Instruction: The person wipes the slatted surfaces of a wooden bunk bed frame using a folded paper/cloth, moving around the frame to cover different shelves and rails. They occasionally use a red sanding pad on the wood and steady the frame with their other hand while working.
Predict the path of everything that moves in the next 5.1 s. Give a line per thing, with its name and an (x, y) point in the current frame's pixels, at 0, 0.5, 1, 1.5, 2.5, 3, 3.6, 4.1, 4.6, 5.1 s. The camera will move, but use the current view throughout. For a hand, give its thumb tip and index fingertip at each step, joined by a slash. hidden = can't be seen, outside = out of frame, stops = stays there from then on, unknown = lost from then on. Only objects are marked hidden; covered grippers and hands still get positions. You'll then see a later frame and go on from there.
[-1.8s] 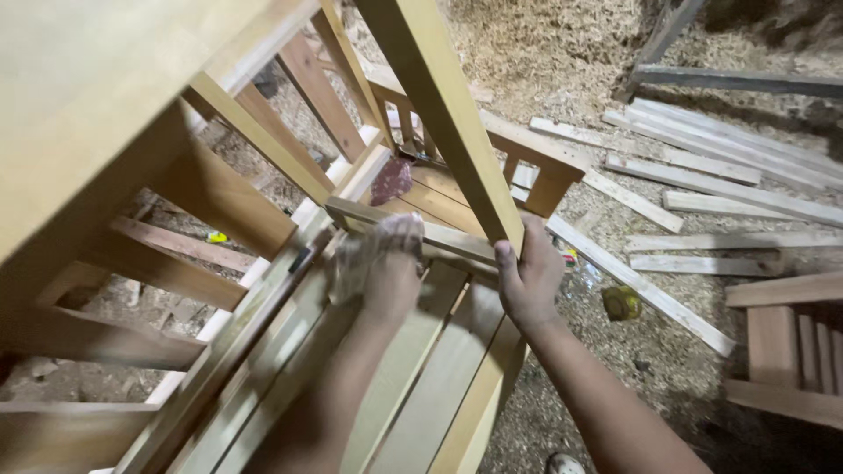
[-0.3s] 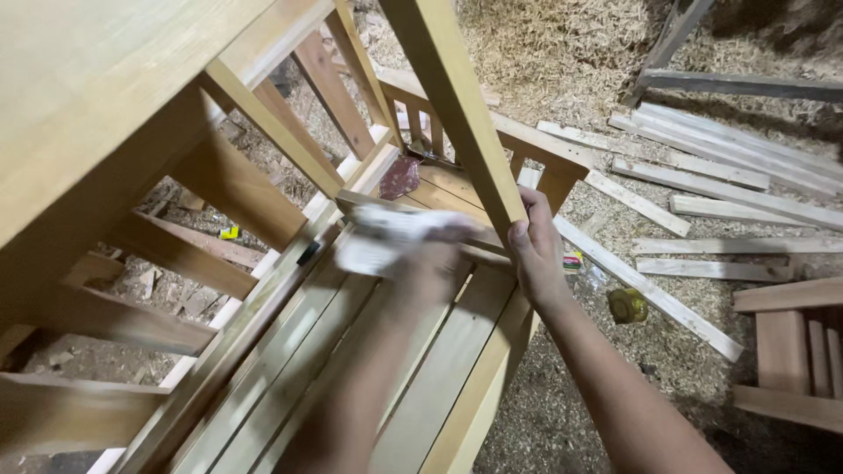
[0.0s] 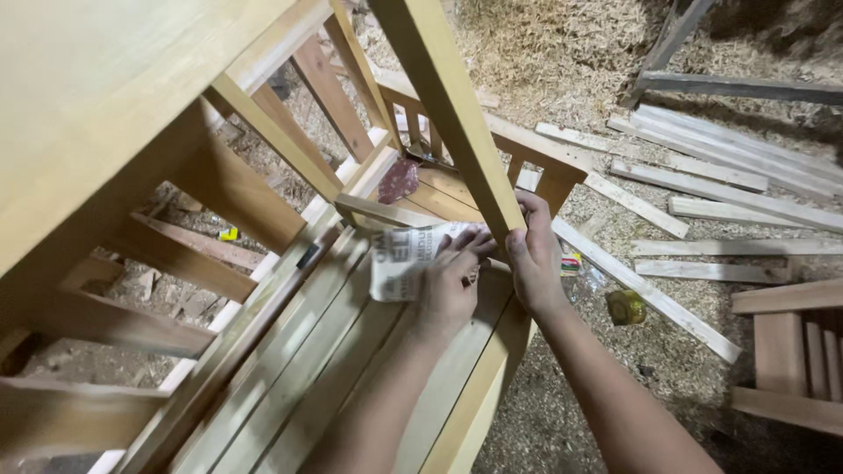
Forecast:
red sandpaper sheet with white printed back: (411, 259) (408, 241) (407, 254) (394, 260) (359, 256) (361, 249) (343, 236) (397, 270) (408, 279) (418, 289)
left hand: (468, 262)/(478, 247) (457, 257)/(473, 238) (467, 243)/(471, 230) (450, 219)/(454, 209) (410, 211)/(415, 203) (441, 219)/(440, 223) (392, 212)/(391, 218) (469, 242)/(461, 248) (384, 219)/(382, 219) (485, 240)/(482, 239)
right hand: (514, 229)/(515, 195) (511, 228)/(514, 195) (503, 228)/(512, 197) (506, 230)/(512, 197) (511, 231)/(510, 207) (508, 238)/(514, 211) (511, 248)/(515, 223) (510, 246)/(512, 224) (513, 251)/(517, 231) (507, 246)/(519, 218)

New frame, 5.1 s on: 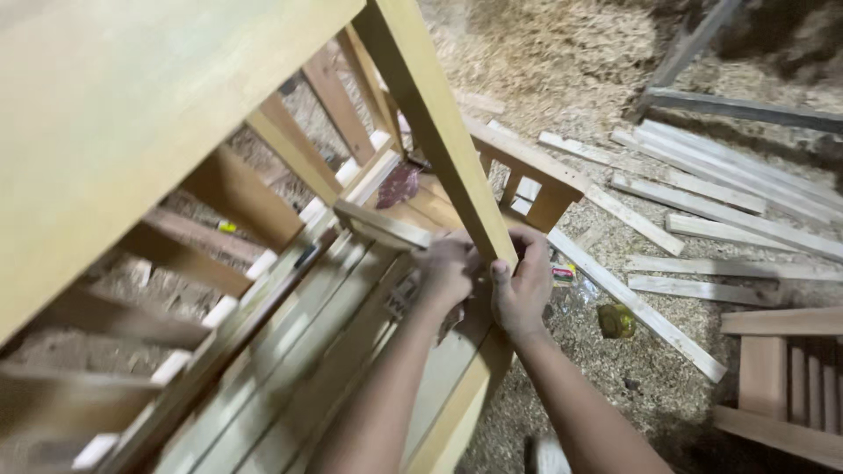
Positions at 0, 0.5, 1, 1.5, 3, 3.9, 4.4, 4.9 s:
red sandpaper sheet with white printed back: (411, 295) (441, 350) (575, 261) (440, 242) (515, 303) (426, 81) (409, 129) (442, 130)
left hand: (479, 251)/(476, 250) (404, 293)/(410, 293) (509, 249)/(474, 236) (408, 226)/(398, 217) (434, 394)/(379, 372) (447, 379)/(397, 361) (441, 382)/(389, 366) (383, 262)/(334, 221)
right hand: (498, 264)/(513, 233) (500, 281)/(481, 232) (596, 222)/(574, 254) (444, 240)/(418, 244) (475, 307)/(483, 270) (443, 155)/(429, 91) (431, 177)/(408, 113) (376, 137)/(349, 61)

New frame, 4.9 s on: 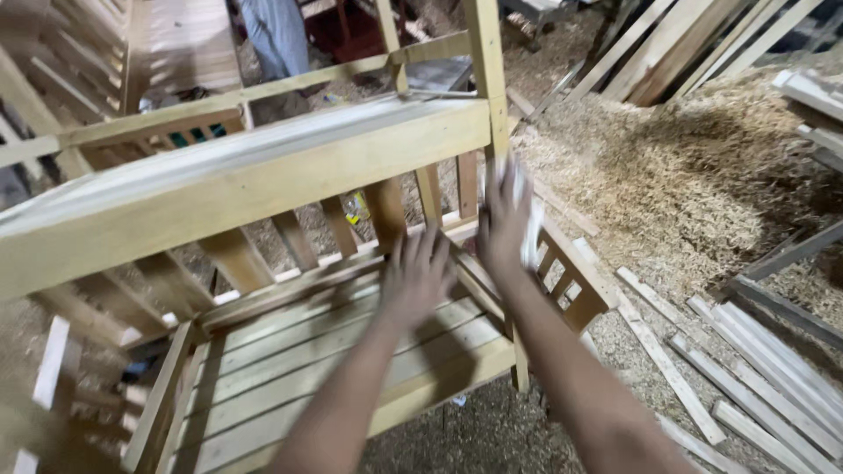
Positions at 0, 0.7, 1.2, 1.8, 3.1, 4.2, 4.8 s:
red sandpaper sheet with white printed back: (524, 217) (482, 72) (508, 125) (311, 184) outside outside (38, 263)
left hand: (456, 274)/(442, 238) (425, 177)/(408, 106) (432, 162)/(398, 114) (275, 222)/(272, 191) outside (83, 285)/(88, 249) (186, 239)/(205, 202)
right hand: (488, 205)/(492, 166) (476, 115)/(478, 67) (492, 155)/(484, 114) (333, 175)/(321, 183) (373, 194)/(388, 131) (343, 202)/(350, 136) (351, 197)/(364, 132)

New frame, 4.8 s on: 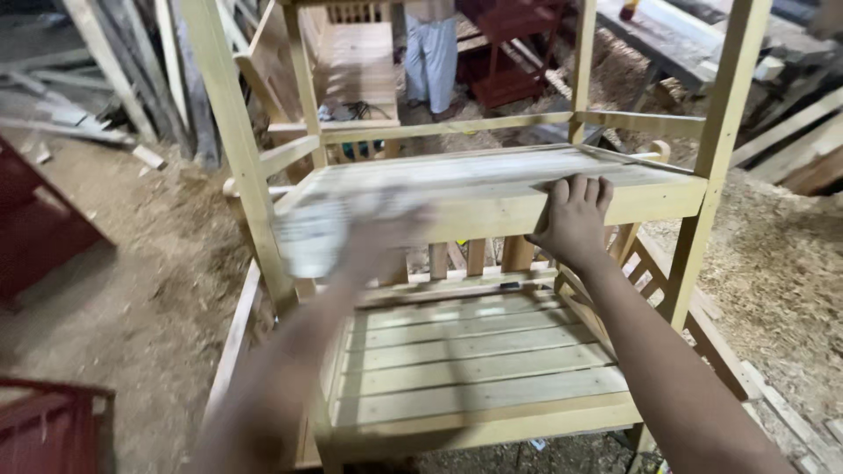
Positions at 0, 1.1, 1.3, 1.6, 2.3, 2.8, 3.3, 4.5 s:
red sandpaper sheet with white printed back: (323, 237) (299, 242) (370, 231) (267, 231) (272, 222) (507, 209) (417, 213) (568, 181)
left hand: (411, 242)/(433, 218) (374, 252)/(402, 238) (437, 257)/(462, 237) (349, 255)/(368, 233) (339, 281)/(377, 259) (547, 232)/(593, 225) (460, 249)/(513, 241) (663, 186)/(659, 181)
right hand: (530, 235)/(560, 186) (522, 226)/(532, 191) (515, 232)/(537, 193) (519, 228)/(532, 192) (610, 230)/(633, 178) (630, 217)/(638, 169) (643, 233)/(681, 175) (647, 244)/(662, 202)

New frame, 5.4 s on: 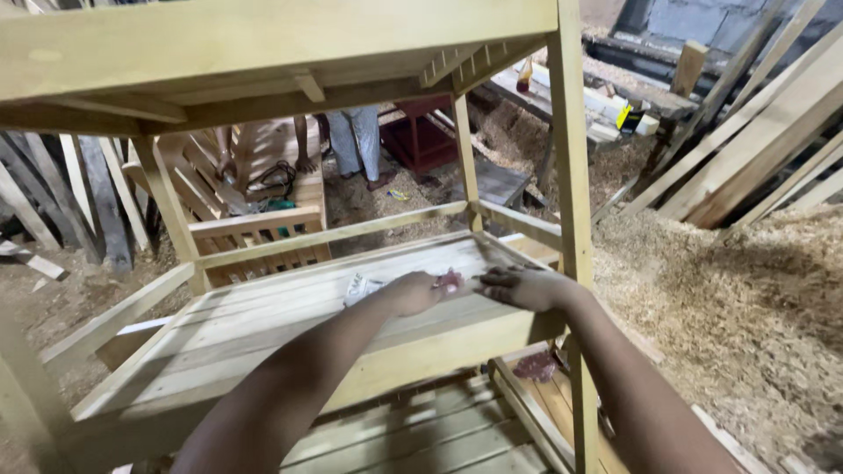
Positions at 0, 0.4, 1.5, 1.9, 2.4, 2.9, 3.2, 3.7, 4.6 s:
red sandpaper sheet with white printed back: (375, 287) (377, 296) (398, 389) (453, 376) (423, 346) (391, 313) (471, 290) (206, 378) (21, 457)
left hand: (453, 289)/(439, 293) (457, 299)/(437, 300) (503, 398)/(489, 386) (576, 403)/(553, 386) (428, 324)/(422, 308) (440, 274)/(433, 266) (477, 302)/(465, 298) (209, 400)/(196, 390) outside
right hand: (484, 292)/(478, 277) (494, 298)/(492, 278) (614, 316)/(603, 334) (626, 370)/(629, 366) (623, 340)/(616, 349) (621, 317)/(613, 312) (600, 286)/(598, 289) (594, 282)/(597, 284) (589, 277)/(591, 276)

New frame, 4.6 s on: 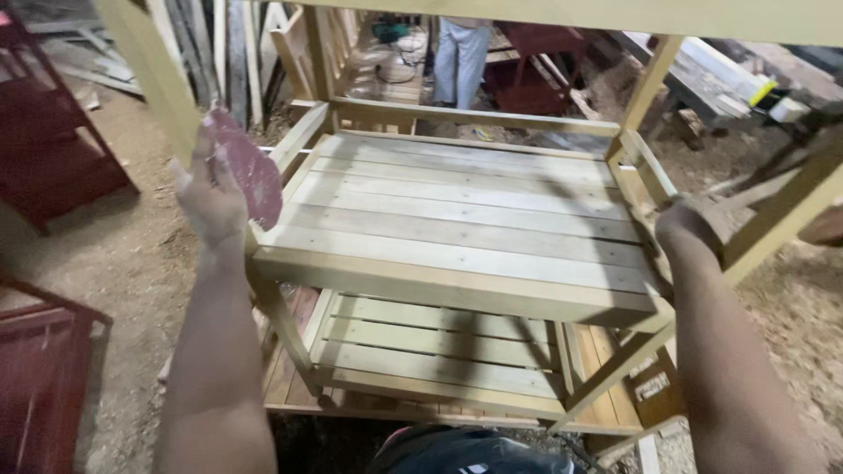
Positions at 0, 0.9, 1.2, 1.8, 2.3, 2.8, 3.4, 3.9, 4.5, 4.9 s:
red sandpaper sheet with white printed back: (245, 171) (241, 219) (397, 230) (581, 244) (534, 206) (565, 217) (584, 203) (607, 242) (594, 241) (560, 204)
left hand: (222, 154)/(210, 124) (201, 208)/(169, 190) (453, 204)/(436, 181) (654, 229)/(668, 207) (607, 163)/(613, 161) (633, 194)/(643, 194) (664, 181)/(673, 182) (682, 240)/(691, 236) (659, 257)/(658, 261) (632, 181)/(638, 178)
right hand: (669, 203)/(671, 207) (654, 200)/(643, 221) (633, 215)/(637, 224) (694, 268)/(724, 260) (778, 294)/(718, 287) (712, 299)/(716, 300) (697, 321)/(716, 289) (697, 327)/(720, 292) (686, 337)/(726, 293) (680, 337)/(721, 300)

